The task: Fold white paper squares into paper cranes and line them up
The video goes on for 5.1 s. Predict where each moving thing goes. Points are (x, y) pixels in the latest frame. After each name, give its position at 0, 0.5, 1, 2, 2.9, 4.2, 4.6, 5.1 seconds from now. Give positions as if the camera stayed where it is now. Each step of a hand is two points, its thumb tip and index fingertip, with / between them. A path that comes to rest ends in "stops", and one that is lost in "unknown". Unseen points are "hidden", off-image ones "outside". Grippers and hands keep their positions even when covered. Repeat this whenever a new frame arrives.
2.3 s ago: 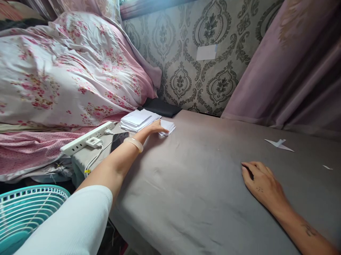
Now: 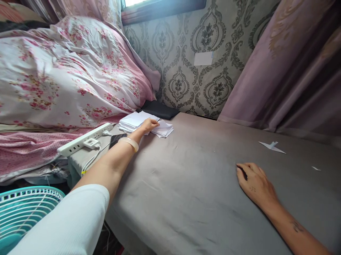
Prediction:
white paper square: (163, 126) (163, 127) (165, 111) (216, 171) (219, 166) stops
left hand: (161, 125)/(158, 128) (160, 128)/(156, 130) (160, 111)/(160, 112) (195, 169)/(210, 160) (211, 162)/(202, 165) (218, 174)/(218, 170) (215, 169)/(214, 170) (216, 163)/(214, 164)
right hand: (239, 170)/(237, 166) (240, 170)/(237, 166) (239, 170)/(236, 166) (232, 178)/(224, 173) (231, 172)/(231, 180) (240, 186)/(229, 179) (240, 178)/(233, 174) (231, 178)/(224, 167)

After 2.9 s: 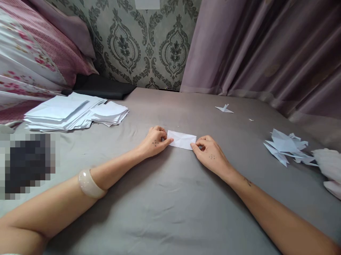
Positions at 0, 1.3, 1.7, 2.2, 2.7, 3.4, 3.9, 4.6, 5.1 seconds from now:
left hand: (174, 140)/(165, 145) (180, 150)/(182, 145) (178, 145)/(178, 146) (177, 140)/(176, 141) (174, 149)/(176, 149) (178, 143)/(173, 147) (181, 148)/(180, 149) (178, 151)/(177, 151) (177, 145)/(174, 150)
right hand: (193, 144)/(193, 151) (202, 154)/(192, 150) (201, 147)/(195, 144) (193, 150)/(185, 142) (187, 150)/(184, 151) (186, 145)/(191, 151) (189, 147)/(180, 142) (187, 151)/(181, 150) (187, 148)/(189, 154)

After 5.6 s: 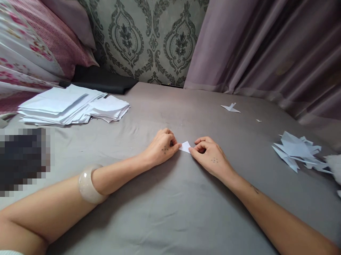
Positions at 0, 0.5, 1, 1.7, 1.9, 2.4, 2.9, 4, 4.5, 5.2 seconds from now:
white paper square: (185, 147) (185, 148) (185, 147) (186, 148) (191, 142) (185, 132) (183, 137) (182, 141) (181, 142) (182, 149)
left hand: (180, 145)/(176, 149) (178, 145)/(179, 145) (174, 150)/(176, 156) (179, 151)/(181, 147) (183, 146)/(185, 147) (183, 139)/(181, 139) (181, 137)/(181, 133) (183, 138)/(187, 137) (180, 134)/(182, 134) (184, 140)/(188, 139)
right hand: (191, 149)/(195, 156) (193, 151)/(194, 152) (197, 158)/(187, 156) (204, 154)/(201, 152) (205, 152)/(202, 149) (184, 140)/(184, 131) (186, 143)/(188, 134) (186, 146)/(185, 136) (185, 149)/(185, 140) (189, 142)/(185, 146)

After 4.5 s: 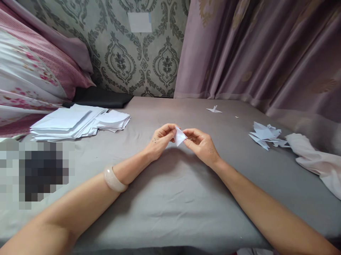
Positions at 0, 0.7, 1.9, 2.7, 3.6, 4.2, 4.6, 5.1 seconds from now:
left hand: (178, 130)/(179, 130) (182, 134)/(184, 134) (176, 129)/(178, 131) (177, 130)/(176, 126) (177, 135)/(173, 127) (171, 138)/(167, 128) (176, 143)/(177, 136) (179, 145)/(181, 145)
right hand: (183, 140)/(182, 134) (185, 133)/(183, 138) (185, 136)/(186, 139) (184, 139)/(180, 140) (185, 135)/(184, 137) (189, 140)/(187, 132) (190, 143)/(183, 143) (191, 145)/(188, 145)

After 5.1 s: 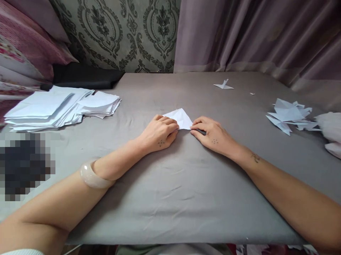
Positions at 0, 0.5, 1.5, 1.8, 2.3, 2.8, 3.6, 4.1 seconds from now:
left hand: (177, 132)/(180, 132) (181, 125)/(177, 130) (181, 125)/(176, 128) (179, 122)/(173, 128) (176, 126)/(176, 129) (179, 123)/(182, 116) (182, 128)/(184, 130) (182, 130)/(189, 130)
right hand: (193, 131)/(189, 132) (193, 126)/(192, 130) (196, 126)/(188, 127) (194, 132)/(183, 132) (194, 132)/(183, 131) (193, 132)/(182, 129) (197, 133)/(185, 131) (200, 128)/(194, 130)

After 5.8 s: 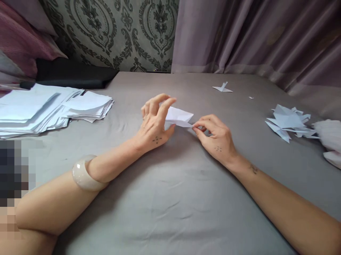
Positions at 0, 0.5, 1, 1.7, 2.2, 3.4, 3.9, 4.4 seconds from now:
white paper square: (179, 118) (182, 125) (181, 123) (182, 123) (185, 122) (180, 122) (185, 130) (184, 128)
left hand: (176, 124)/(177, 108) (183, 138)/(178, 140) (183, 131)/(180, 126) (181, 129)/(176, 119) (182, 138)/(187, 138) (181, 126)/(180, 110) (183, 143)/(180, 143) (185, 136)/(182, 138)
right hand: (197, 128)/(193, 129) (196, 137)/(194, 138) (196, 134)/(191, 136) (194, 138)/(184, 137) (197, 140)/(186, 140) (199, 129)/(195, 131) (201, 138)/(197, 141) (196, 137)/(197, 140)

